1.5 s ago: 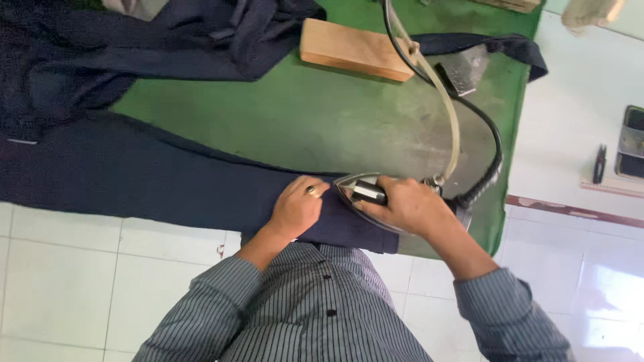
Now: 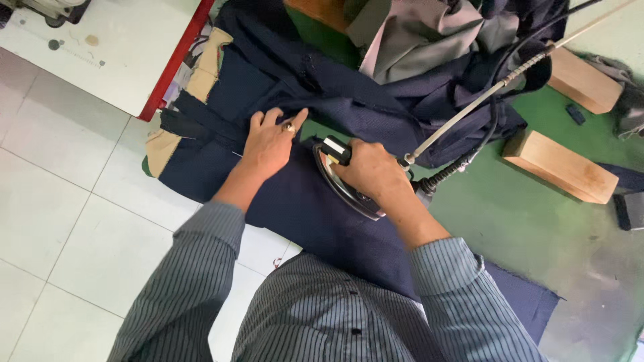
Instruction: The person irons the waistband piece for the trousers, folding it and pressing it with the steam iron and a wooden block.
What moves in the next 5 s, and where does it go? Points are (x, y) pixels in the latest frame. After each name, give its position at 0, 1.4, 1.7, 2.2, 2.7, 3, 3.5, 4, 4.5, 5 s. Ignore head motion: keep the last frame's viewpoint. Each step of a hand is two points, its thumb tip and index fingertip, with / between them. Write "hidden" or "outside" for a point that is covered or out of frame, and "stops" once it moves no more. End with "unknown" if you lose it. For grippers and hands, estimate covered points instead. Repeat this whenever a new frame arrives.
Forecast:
steam iron: (362, 183) (387, 252) (395, 249) (339, 169) (348, 202) (342, 222) (411, 243) (481, 267) (494, 286) (470, 279)
left hand: (289, 137)/(307, 112) (300, 199)/(282, 174) (316, 175)/(312, 146) (297, 204)/(276, 178) (233, 175)/(200, 161) (214, 168)/(186, 159) (356, 246)/(344, 224) (421, 279)/(416, 248) (424, 279)/(417, 246) (392, 210)/(391, 206)
right hand: (333, 173)/(352, 156) (365, 253)/(401, 245) (380, 245)/(409, 244) (317, 146)/(352, 149) (323, 185)/(355, 184) (309, 213)/(342, 209) (383, 231)/(411, 231) (459, 256)/(480, 253) (470, 281)/(489, 273) (448, 269)/(467, 267)

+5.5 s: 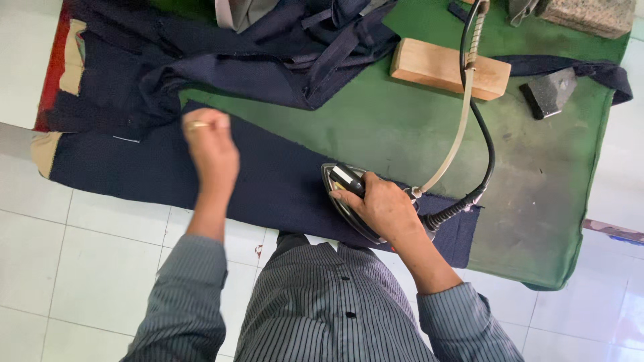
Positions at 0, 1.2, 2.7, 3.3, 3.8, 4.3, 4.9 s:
steam iron: (364, 203) (446, 209) (436, 220) (504, 222) (510, 216) (504, 218) (441, 214)
light wooden block: (450, 69) (450, 69) (316, 164) (372, 189) (380, 188) (379, 185) (262, 129)
left hand: (223, 126)/(226, 128) (363, 138)/(360, 126) (300, 184)/(308, 148) (357, 208)/(371, 172) (366, 206)/(378, 170) (362, 203)/(375, 168) (252, 158)/(233, 123)
right hand: (336, 198)/(365, 194) (402, 215)/(420, 203) (382, 204)/(414, 211) (460, 212)/(479, 204) (478, 201)/(493, 196) (474, 206)/(489, 199) (379, 205)/(408, 201)

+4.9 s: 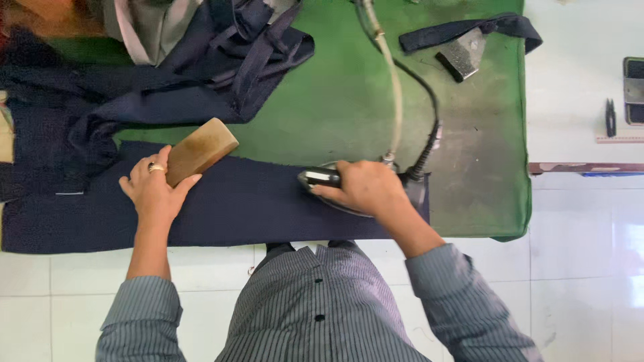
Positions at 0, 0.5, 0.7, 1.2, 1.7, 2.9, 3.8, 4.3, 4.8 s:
steam iron: (354, 189) (382, 197) (430, 189) (478, 115) (484, 103) (475, 98) stops
navy trousers: (111, 201) (111, 201) (111, 201) (111, 201) (111, 201) (166, 188) (182, 202) (123, 200) (156, 160)
light wooden block: (198, 152) (278, 189) (327, 189) (420, 179) (379, 114) (395, 63) stops
left hand: (196, 182)/(168, 153) (269, 212)/(265, 176) (320, 210)/(320, 174) (410, 197)/(415, 163) (346, 147)/(345, 128) (133, 222)/(130, 215) (152, 212)/(151, 239) outside/(1, 203) outside
right hand: (315, 196)/(346, 186) (364, 205)/(378, 192) (417, 188)/(430, 177) (470, 95)/(491, 99) (472, 80)/(509, 54) (330, 125)/(336, 122) (370, 202)/(374, 202) (320, 167)/(332, 180) (408, 39)/(417, 38)

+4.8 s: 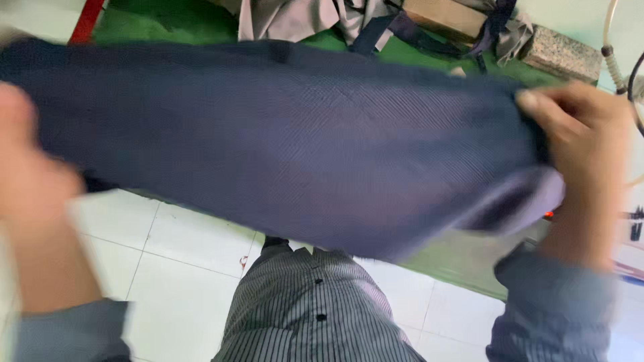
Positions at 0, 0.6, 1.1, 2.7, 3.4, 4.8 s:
navy trousers: (282, 141) (276, 127) (289, 152) (286, 157) (299, 177) (252, 118)
left hand: (59, 105)/(72, 135) (174, 170)/(169, 180) (196, 204)/(185, 206) (152, 271)/(204, 256) (196, 133)/(185, 125) (34, 51)/(48, 42)
right hand: (520, 106)/(528, 108) (452, 204)/(454, 217) (473, 251)/(486, 259) (414, 181)/(413, 144) (387, 196)/(387, 178) (426, 210)/(423, 192)

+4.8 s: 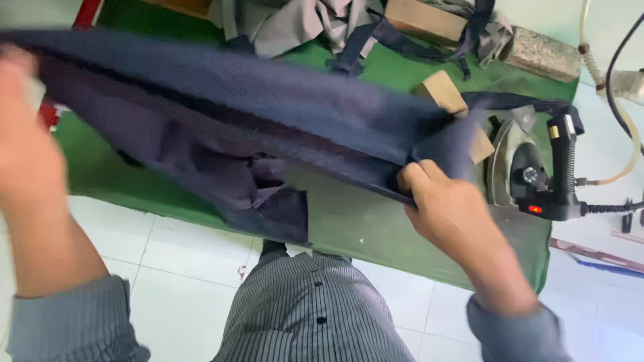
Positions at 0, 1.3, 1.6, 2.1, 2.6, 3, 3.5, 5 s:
navy trousers: (236, 126) (251, 136) (249, 139) (247, 140) (253, 141) (251, 141) (249, 135) (281, 166)
left hand: (16, 70)/(30, 60) (87, 173)/(73, 162) (95, 187)/(86, 170) (96, 189)/(78, 187) (113, 196)/(98, 177) (113, 194)/(100, 175) (103, 193)/(93, 173) (126, 176)/(130, 173)
right hand: (414, 209)/(411, 191) (484, 151)/(477, 132) (378, 174)/(402, 178) (489, 191)/(492, 189) (403, 164)/(406, 164) (398, 143)/(413, 161) (445, 154)/(447, 155) (444, 255)/(446, 248)

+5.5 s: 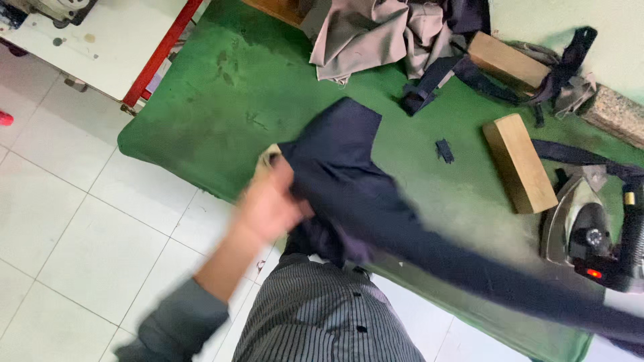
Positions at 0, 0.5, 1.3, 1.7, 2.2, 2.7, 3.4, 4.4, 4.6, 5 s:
steam iron: (594, 233) (594, 233) (594, 233) (594, 233) (594, 233) (606, 261) (481, 205) (251, 186) (258, 167) (376, 143)
navy trousers: (372, 206) (344, 82) (294, 152) (288, 149) (288, 149) (288, 149) (288, 149) (280, 137) (279, 132) (271, 141)
left hand: (300, 205)/(305, 165) (154, 84)/(153, 103) (208, 175)/(186, 175) (379, 206)/(379, 175) (423, 182)/(428, 174) (435, 127)/(441, 131) (313, 248)/(311, 248) (208, 193)/(198, 198) (204, 192)/(187, 195) (327, 196)/(310, 168)

